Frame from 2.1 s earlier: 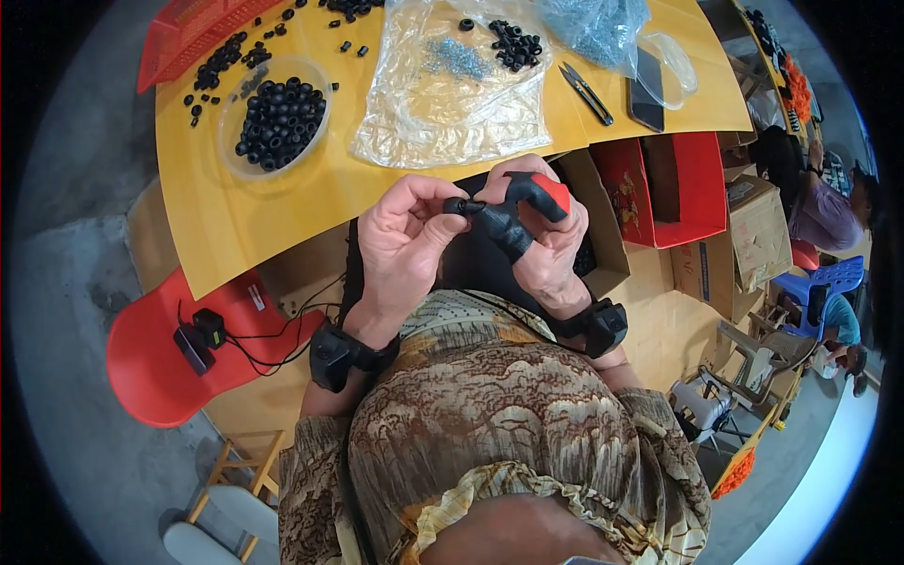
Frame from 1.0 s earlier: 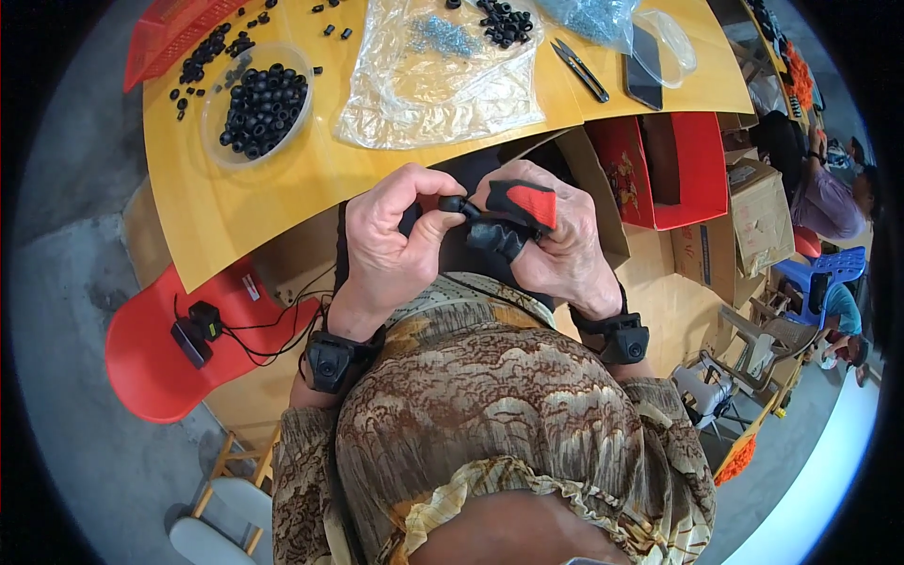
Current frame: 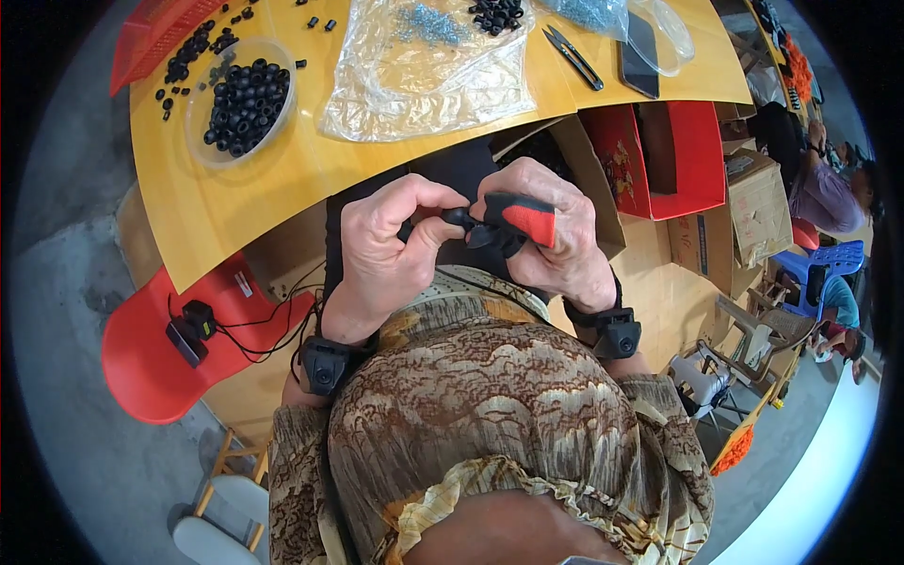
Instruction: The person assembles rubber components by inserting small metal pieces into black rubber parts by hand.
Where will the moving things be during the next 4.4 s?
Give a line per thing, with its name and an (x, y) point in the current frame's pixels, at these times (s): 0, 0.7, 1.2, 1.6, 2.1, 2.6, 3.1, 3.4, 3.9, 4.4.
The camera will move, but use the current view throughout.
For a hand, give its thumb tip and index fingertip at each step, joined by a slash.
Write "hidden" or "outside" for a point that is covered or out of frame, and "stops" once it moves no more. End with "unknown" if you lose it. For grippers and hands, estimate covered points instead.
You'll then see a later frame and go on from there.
black rubber part: (456, 216) (465, 217) (473, 228) (465, 222) (471, 230) (471, 237) (460, 227) (466, 243) (464, 229) (472, 204)
left hand: (457, 213)/(457, 205) (464, 218)/(464, 211) (470, 229)/(469, 221) (467, 218)/(466, 213) (476, 226)/(470, 224) (478, 236)/(473, 224) (465, 222)/(464, 214) (474, 245)/(467, 230) (480, 232)/(473, 209) (474, 216)/(502, 176)
right hand: (501, 233)/(488, 216) (481, 226)/(489, 216) (491, 238)/(494, 235) (477, 239)/(484, 227) (476, 239)/(493, 229) (477, 250)/(453, 227) (468, 232)/(452, 225) (530, 238)/(461, 241) (471, 239)/(459, 227) (472, 210)/(458, 210)

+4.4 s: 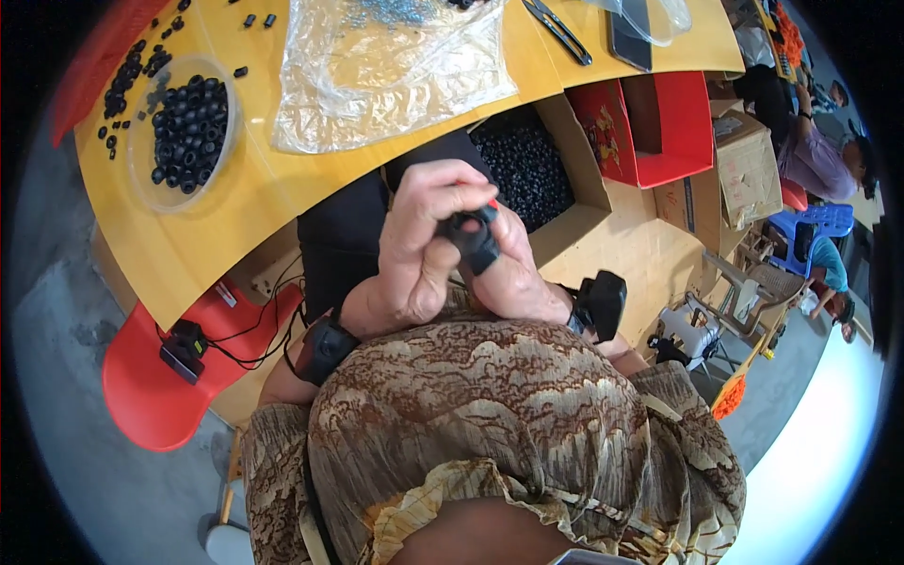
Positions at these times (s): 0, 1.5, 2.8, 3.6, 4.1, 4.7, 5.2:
black rubber part: (452, 226) (428, 230) (433, 242) (441, 254) (448, 247) (489, 200) (516, 171)
left hand: (457, 256)/(483, 190) (434, 223)/(437, 216) (438, 233)/(434, 227) (437, 238)/(441, 237) (472, 289)/(467, 221) (497, 195)/(486, 162) (295, 180)/(408, 133)
right hand: (452, 228)/(437, 228) (469, 224)/(417, 215) (447, 254)/(458, 239) (448, 260)/(452, 225) (464, 253)/(436, 229) (462, 195)/(433, 193) (543, 168)/(494, 168)

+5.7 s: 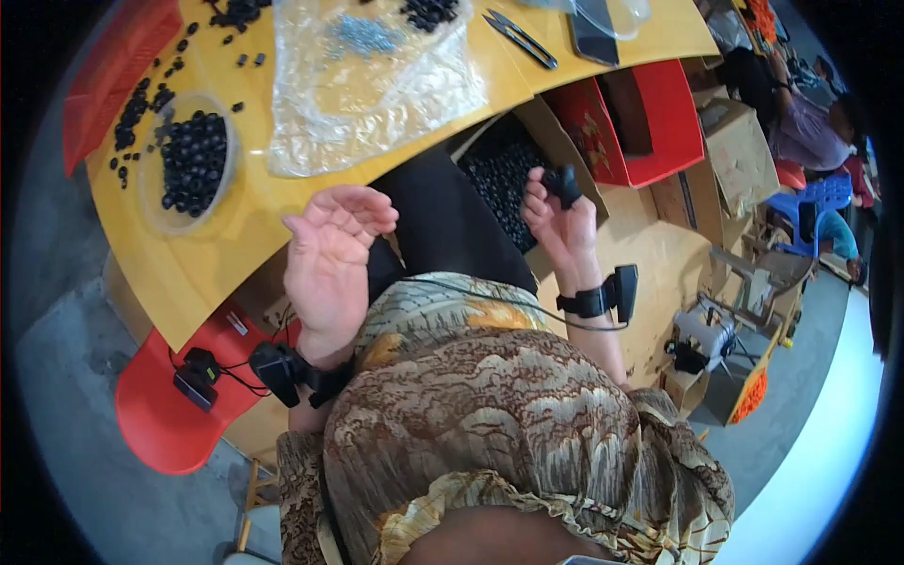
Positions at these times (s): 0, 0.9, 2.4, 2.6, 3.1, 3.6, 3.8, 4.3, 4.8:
black rubber part: (549, 179) (573, 187) (540, 192) hidden hidden hidden hidden hidden hidden
left hand: (282, 215)/(359, 189) (304, 231)/(344, 213) (390, 227)/(413, 216) (303, 219)/(328, 188) (220, 221)/(246, 174) (251, 219)/(282, 183) (266, 196)/(300, 167) (327, 144)/(333, 120) (354, 108)/(362, 100)
right hand: (560, 178)/(535, 173) (581, 184)/(564, 182) (547, 190)/(528, 186) (561, 189)/(528, 185) (495, 121)/(491, 98) (444, 80)/(445, 69) (444, 78)/(445, 66) (429, 75)/(434, 61) (394, 108)/(396, 92)

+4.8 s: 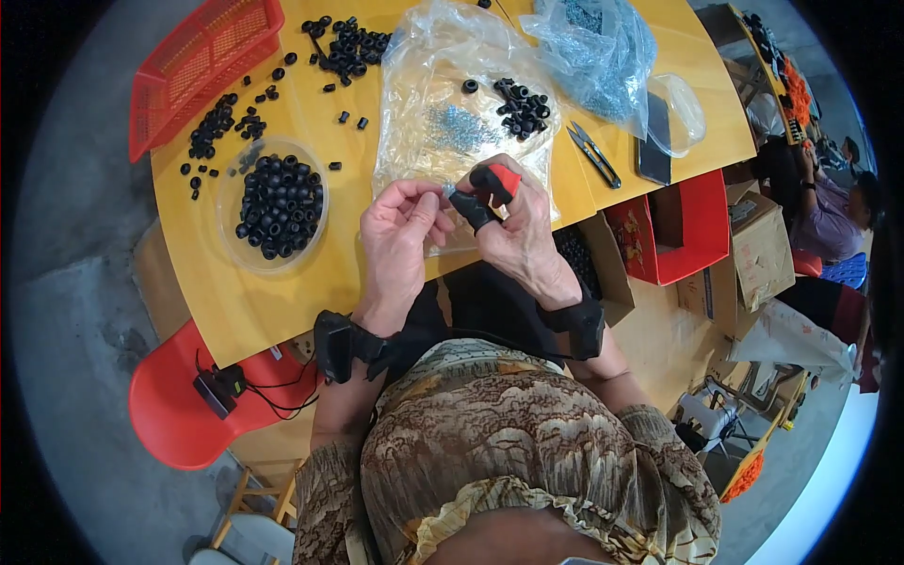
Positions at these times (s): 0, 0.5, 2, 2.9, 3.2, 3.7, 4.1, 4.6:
small bunch of metal springs: (449, 191) (428, 172) (454, 214) (453, 202) (449, 203) (444, 201) stops
left hand: (434, 196)/(440, 189) (417, 170)/(421, 157) (439, 202)/(442, 218) (444, 205)/(446, 202) (441, 205)/(444, 198) (436, 202)/(434, 192) (431, 195)/(427, 189) (441, 196)/(437, 185)
right hand: (466, 202)/(471, 190) (474, 191)/(474, 180) (466, 223)/(471, 211) (472, 210)/(470, 205) (463, 210)/(466, 206) (462, 212)/(462, 196) (449, 212)/(458, 205) (455, 207)/(461, 201)

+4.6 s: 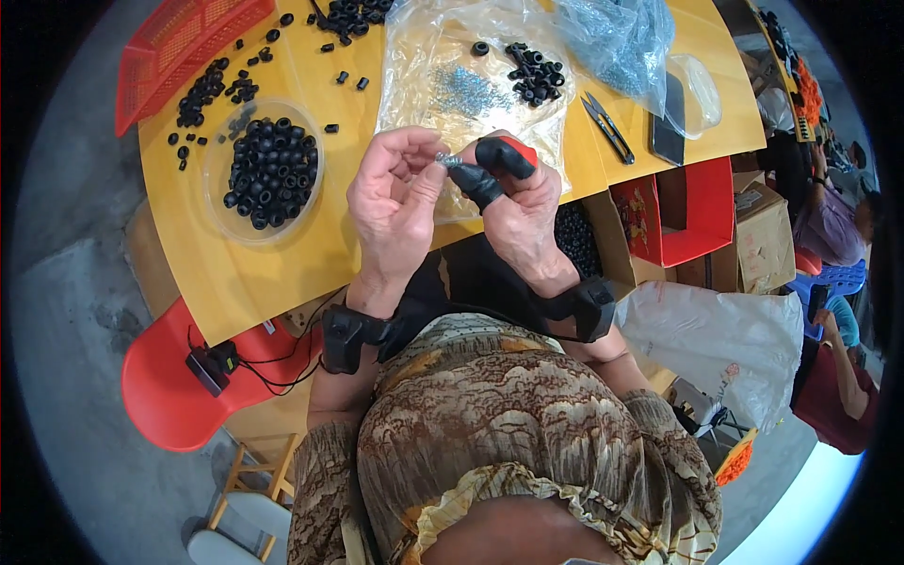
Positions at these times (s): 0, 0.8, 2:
small bunch of metal springs: (448, 160) (465, 167) (460, 167)
left hand: (442, 159)/(437, 148) (462, 168)/(458, 166) (459, 171)/(453, 164)
right hand: (455, 172)/(462, 166) (478, 176)/(488, 166) (482, 176)/(492, 165)

